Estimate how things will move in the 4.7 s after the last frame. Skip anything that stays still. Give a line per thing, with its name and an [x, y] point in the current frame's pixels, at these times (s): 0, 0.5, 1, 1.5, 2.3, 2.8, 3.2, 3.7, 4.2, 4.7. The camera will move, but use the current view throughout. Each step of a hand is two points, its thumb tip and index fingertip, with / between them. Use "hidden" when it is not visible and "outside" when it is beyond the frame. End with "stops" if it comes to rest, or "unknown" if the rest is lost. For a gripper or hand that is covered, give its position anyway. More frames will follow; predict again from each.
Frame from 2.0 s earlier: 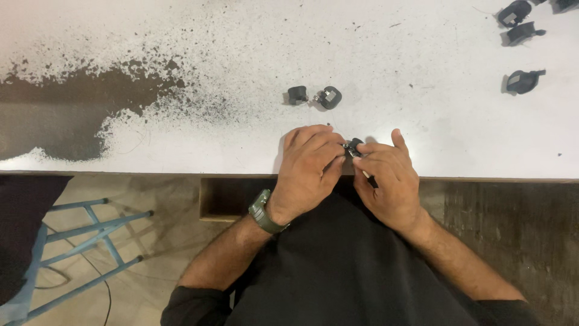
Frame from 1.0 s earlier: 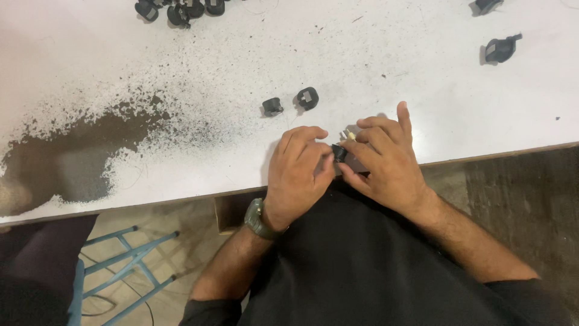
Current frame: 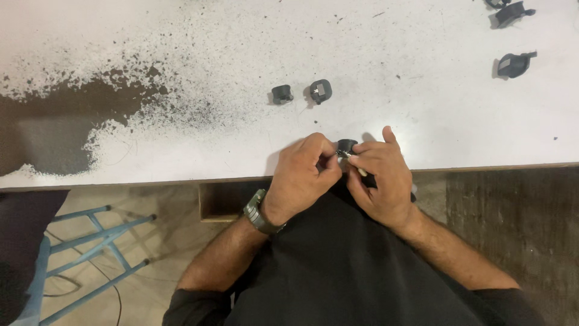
small black coil: [346, 149] [437, 70] [491, 27] stops
small black coil: [320, 91] [320, 91] [352, 145] [357, 152] [353, 150] [351, 150] stops
small blade with taped handle: [358, 168] [426, 124] [373, 121] [372, 129] [367, 134] [372, 155] [365, 174] [363, 175] [363, 179] [358, 173]
left hand: [334, 159]/[328, 155] [314, 87]/[299, 68] [340, 154]/[349, 137] [330, 157]/[367, 129] [340, 161]/[340, 156] [341, 171]/[335, 154] [339, 164]/[339, 155] [342, 162]/[344, 159] [337, 160]/[337, 153] [334, 160]/[336, 155]
right hand: [351, 166]/[355, 161] [421, 129]/[428, 124] [360, 156]/[363, 133] [361, 161]/[366, 141] [353, 165]/[363, 148] [363, 167]/[364, 162] [355, 170]/[362, 164] [353, 171]/[359, 164] [355, 171]/[358, 168] [354, 167]/[353, 168]

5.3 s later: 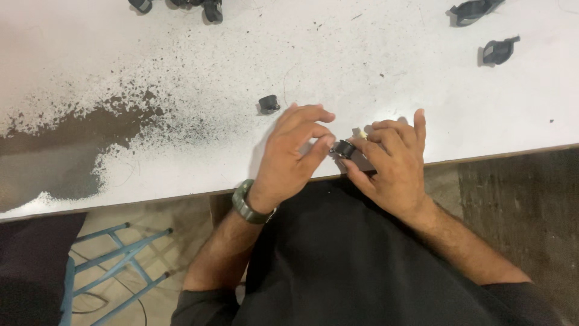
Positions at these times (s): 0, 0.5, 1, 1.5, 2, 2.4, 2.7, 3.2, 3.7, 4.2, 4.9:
small black coil: [344, 149] [343, 150] [346, 153] [343, 153] [341, 151] [343, 154] [344, 153] [374, 117] [446, 53] stops
small black coil: [269, 103] [269, 103] [269, 103] [269, 103] [269, 103] [269, 103] [269, 103] [269, 103] [327, 145] [337, 151] [341, 148]
small blade with taped handle: [362, 134] [360, 136] [360, 138] [361, 139] [363, 135] [356, 171] [358, 173] [386, 133] [361, 125] [355, 134] [362, 136]
left hand: [335, 140]/[331, 138] [329, 160]/[328, 154] [338, 157]/[335, 150] [325, 154]/[322, 149] [325, 158]/[318, 158] [331, 164]/[324, 162] [332, 164]/[324, 163] [309, 141]/[308, 132] [328, 157]/[330, 131] [323, 161]/[322, 153] [332, 163]/[332, 155]
right hand: [345, 164]/[351, 141] [345, 165]/[351, 143] [344, 165]/[351, 146] [346, 167]/[350, 148] [348, 167]/[352, 144] [350, 168]/[353, 160] [351, 170]/[353, 165] [383, 141]/[384, 132] [352, 162]/[351, 137] [345, 166]/[348, 146] [347, 163]/[355, 145]

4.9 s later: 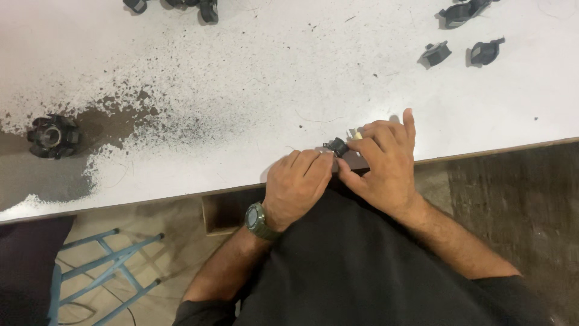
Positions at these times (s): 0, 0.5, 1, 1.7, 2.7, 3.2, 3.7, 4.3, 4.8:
small blade with taped handle: [356, 135] [350, 168] [350, 170] [351, 177] [347, 132] [348, 135] [350, 135] [350, 171] [352, 174]
left hand: [328, 162]/[328, 153] [323, 160]/[322, 150] [326, 165]/[328, 158] [323, 159]/[322, 151] [319, 155]/[318, 147] [317, 158]/[316, 153] [322, 156]/[318, 149] [328, 163]/[321, 161] [329, 162]/[324, 160]
right hand: [342, 162]/[350, 144] [342, 166]/[346, 156] [340, 165]/[342, 157] [340, 166]/[340, 166] [335, 160]/[338, 140] [334, 164]/[340, 146] [336, 164]/[341, 145] [343, 169]/[347, 159] [344, 167]/[345, 161]

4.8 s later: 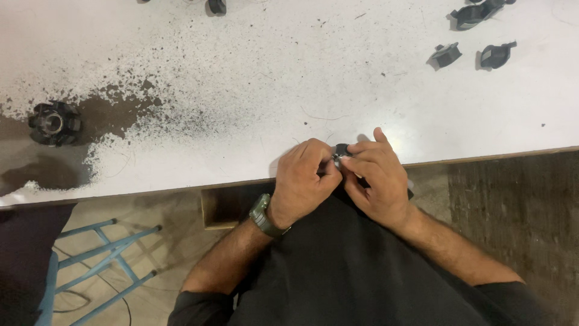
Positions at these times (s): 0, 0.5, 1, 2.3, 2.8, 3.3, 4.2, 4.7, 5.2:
small blade with taped handle: [356, 174] [390, 78] [303, 94] [371, 141] [348, 160] [348, 159] [350, 157] [354, 151] [350, 159]
black stator with metal hub: [54, 123] [54, 123] [54, 123] [324, 151] [324, 149] [323, 149] [327, 148] [323, 152] [326, 155]
left hand: [333, 161]/[328, 158] [280, 168]/[276, 165] [111, 175]/[104, 175] [339, 182]/[342, 113] [324, 151]/[321, 140] [328, 157]/[324, 150] [324, 148]/[318, 144] [315, 148]/[315, 138] [320, 146]/[319, 135]
right hand: [348, 167]/[349, 160] [399, 78]/[394, 66] [300, 102]/[294, 78] [369, 147]/[381, 134] [343, 159]/[346, 150] [341, 154]/[342, 146] [345, 156]/[346, 147] [345, 149]/[348, 140] [341, 157]/[343, 149]

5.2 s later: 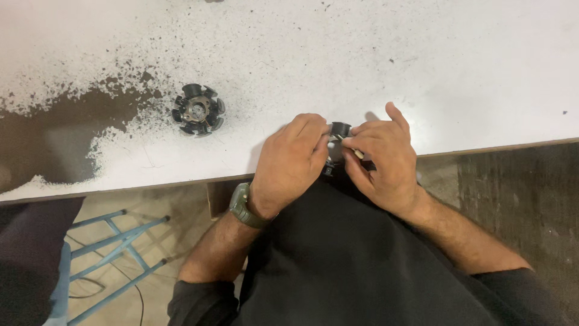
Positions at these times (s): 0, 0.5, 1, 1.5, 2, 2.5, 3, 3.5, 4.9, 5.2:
small blade with taped handle: [356, 152] [356, 156] [369, 130] [406, 108] [350, 139] [347, 143] [343, 150] stops
black stator with metal hub: [331, 149] [332, 150] [354, 134] [469, 55] stops
black stator with metal hub: [198, 110] [198, 110] [198, 110] [290, 127] [320, 145] [312, 145] [316, 142] stops
left hand: [326, 139]/[324, 127] [323, 148]/[323, 135] [283, 132]/[274, 128] [312, 148]/[276, 90] [327, 138]/[309, 113] [294, 163]/[283, 165] [321, 149]/[312, 132] [316, 146]/[311, 136] [317, 143]/[314, 135] [324, 150]/[320, 139]
right hand: [347, 150]/[350, 142] [344, 152]/[348, 146] [366, 129]/[369, 122] [410, 110]/[416, 107] [341, 137]/[344, 129] [337, 138]/[343, 133] [340, 153]/[340, 141] [337, 147]/[335, 138] stops

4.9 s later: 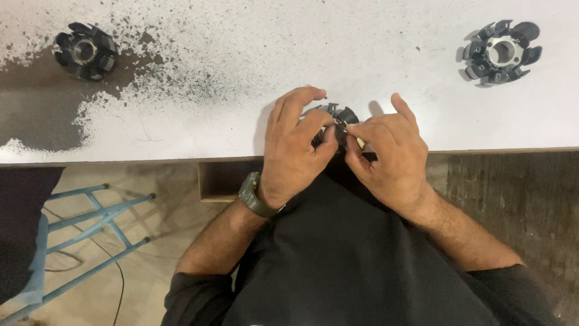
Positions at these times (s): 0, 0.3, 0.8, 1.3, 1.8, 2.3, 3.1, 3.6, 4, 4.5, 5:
small blade with taped handle: [358, 140] [359, 139] [361, 140] [373, 131] [365, 128] [365, 128] [358, 139] [356, 131] [462, 75] [470, 68] [379, 134]
black stator with metal hub: [331, 129] [331, 130] [333, 130] [330, 131] [331, 132] [335, 131] [331, 136] [340, 133] [440, 82] [447, 75] [466, 76]
black stator with metal hub: [85, 52] [85, 52] [85, 52] [85, 52] [85, 52] [85, 52] [85, 52] [85, 52] [89, 47] [271, 85] [339, 125]
left hand: [330, 130]/[329, 122] [336, 138]/[335, 126] [332, 129]/[328, 125] [323, 125]/[312, 112] [326, 130]/[320, 115] [321, 125]/[324, 116] [320, 131]/[321, 122] [323, 131]/[323, 123] [125, 22]/[24, 5] [294, 112]/[262, 31] [347, 136]/[345, 116]
right hand: [352, 137]/[355, 129] [353, 137]/[354, 128] [353, 139]/[356, 129] [364, 130]/[368, 124] [354, 125]/[359, 117] [354, 125]/[359, 119] [349, 138]/[351, 129] [355, 130]/[357, 124] [458, 82]/[463, 85] [468, 75]/[475, 74] [374, 136]/[384, 124]

